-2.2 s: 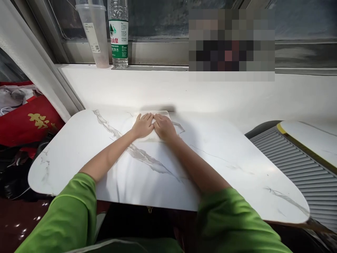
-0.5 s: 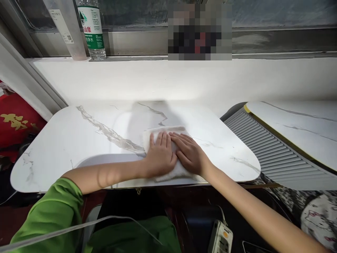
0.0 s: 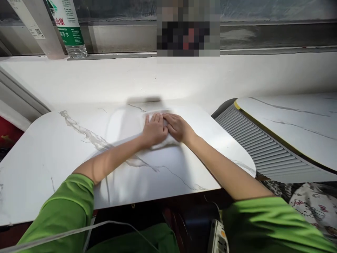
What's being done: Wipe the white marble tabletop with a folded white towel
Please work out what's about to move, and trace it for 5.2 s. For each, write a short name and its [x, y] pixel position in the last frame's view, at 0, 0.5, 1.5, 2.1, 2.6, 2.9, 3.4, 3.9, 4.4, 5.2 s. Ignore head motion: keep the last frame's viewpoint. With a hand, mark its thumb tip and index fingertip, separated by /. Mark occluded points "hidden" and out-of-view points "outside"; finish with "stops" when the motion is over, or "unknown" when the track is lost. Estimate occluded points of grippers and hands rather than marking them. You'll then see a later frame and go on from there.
folded white towel: [161, 130] [159, 121] [192, 124] [182, 115] [173, 162] [170, 142] [161, 113] [159, 144] [149, 154] [139, 119]
left hand: [165, 126]/[162, 115] [161, 118]/[159, 108] [198, 120]/[194, 111] [187, 113]/[185, 106] [181, 163]/[179, 145] [174, 137]/[174, 126] [163, 107]/[163, 101] [159, 139]/[160, 127] [149, 149]/[149, 135] [139, 116]/[139, 109]
right hand: [167, 125]/[159, 118] [164, 116]/[158, 110] [200, 119]/[190, 114] [189, 114]/[183, 108] [186, 159]/[176, 144] [178, 137]/[173, 128] [167, 107]/[161, 105] [163, 139]/[159, 128] [154, 148]/[147, 137] [143, 115]/[139, 112]

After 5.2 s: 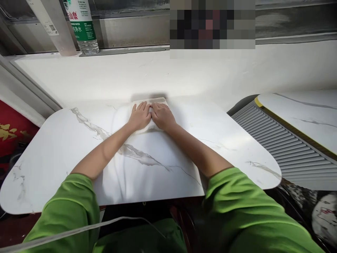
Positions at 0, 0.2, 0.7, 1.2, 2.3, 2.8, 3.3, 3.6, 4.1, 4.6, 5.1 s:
folded white towel: [150, 116] [148, 137] [133, 151] [132, 114] [104, 147] [104, 118] [77, 169] [71, 169] [81, 122] [63, 135] [48, 187]
left hand: [149, 112]/[149, 105] [147, 133]/[148, 122] [132, 143]/[132, 131] [128, 106]/[130, 101] [101, 142]/[103, 131] [103, 114]/[106, 107] [74, 160]/[82, 144] [67, 160]/[76, 144] [78, 116]/[84, 110] [61, 131]/[66, 122] [43, 181]/[56, 162]
right hand: [153, 112]/[149, 109] [151, 132]/[148, 123] [136, 146]/[131, 135] [131, 109]/[130, 103] [104, 144]/[102, 135] [105, 115]/[105, 109] [74, 166]/[79, 147] [68, 164]/[73, 146] [78, 119]/[81, 112] [60, 134]/[64, 123] [41, 191]/[51, 165]

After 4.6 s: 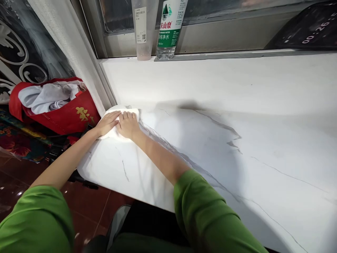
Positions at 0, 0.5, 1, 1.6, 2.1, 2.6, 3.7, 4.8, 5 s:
folded white towel: [118, 124] [107, 165] [138, 121] [147, 151] [162, 140] [167, 120] [185, 121] [206, 161] [204, 133]
left hand: [118, 120]/[121, 113] [105, 158]/[113, 146] [137, 113]/[141, 110] [147, 146]/[148, 135] [161, 134]/[163, 124] [167, 115]/[170, 108] [184, 116]/[188, 111] [208, 155]/[209, 139] [205, 127]/[205, 117]
right hand: [118, 123]/[121, 114] [104, 166]/[111, 147] [139, 116]/[138, 111] [149, 150]/[147, 137] [165, 136]/[159, 130] [171, 116]/[167, 112] [188, 118]/[184, 113] [215, 159]/[205, 145] [209, 129]/[201, 121]

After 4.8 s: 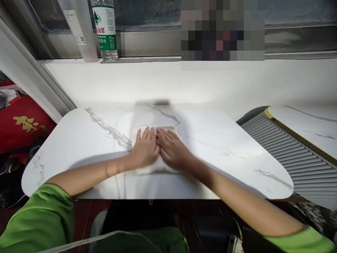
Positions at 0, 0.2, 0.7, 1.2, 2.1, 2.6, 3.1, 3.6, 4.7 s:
folded white towel: [155, 149] [154, 126] [156, 126] [176, 167] [173, 133] [192, 156] [179, 116] [209, 151] [207, 114]
left hand: [155, 144]/[156, 131] [153, 121]/[153, 113] [155, 122]/[156, 114] [182, 166]/[181, 149] [177, 128]/[175, 119] [200, 154]/[199, 140] [181, 111]/[183, 105] [225, 152]/[217, 136] [213, 110]/[211, 103]
right hand: [159, 146]/[153, 136] [156, 122]/[151, 117] [158, 123]/[153, 118] [186, 163]/[178, 153] [181, 128]/[174, 122] [204, 153]/[195, 141] [186, 111]/[180, 105] [227, 151]/[215, 136] [215, 110]/[208, 102]

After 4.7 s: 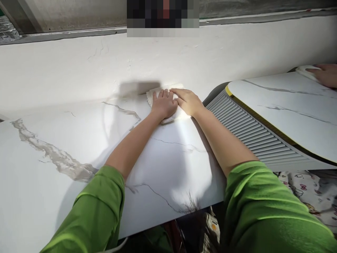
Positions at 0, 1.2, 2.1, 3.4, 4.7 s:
folded white towel: [168, 105] [152, 134] [138, 177] [113, 145] [86, 134]
left hand: [172, 100]/[171, 92] [156, 129]/[156, 117] [141, 178]/[144, 154] [110, 143]/[115, 128] [80, 131]/[85, 120]
right hand: [175, 100]/[167, 92] [159, 128]/[151, 117] [145, 177]/[138, 153] [113, 142]/[112, 127] [84, 133]/[83, 120]

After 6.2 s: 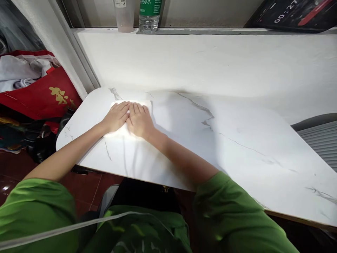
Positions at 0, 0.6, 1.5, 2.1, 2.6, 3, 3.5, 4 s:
folded white towel: [128, 118] [88, 133] [116, 113] [131, 129] [146, 99] [154, 124] [167, 145] [176, 102]
left hand: [128, 113]/[132, 106] [87, 124]/[94, 115] [115, 108]/[119, 102] [130, 122]/[134, 114] [144, 92]/[149, 91] [153, 118]/[155, 110] [169, 139]/[171, 126] [175, 95]/[178, 94]
right hand: [128, 117]/[131, 104] [87, 128]/[92, 112] [117, 110]/[117, 99] [133, 125]/[131, 112] [149, 93]/[145, 88] [157, 120]/[153, 110] [172, 142]/[168, 126] [179, 98]/[174, 91]

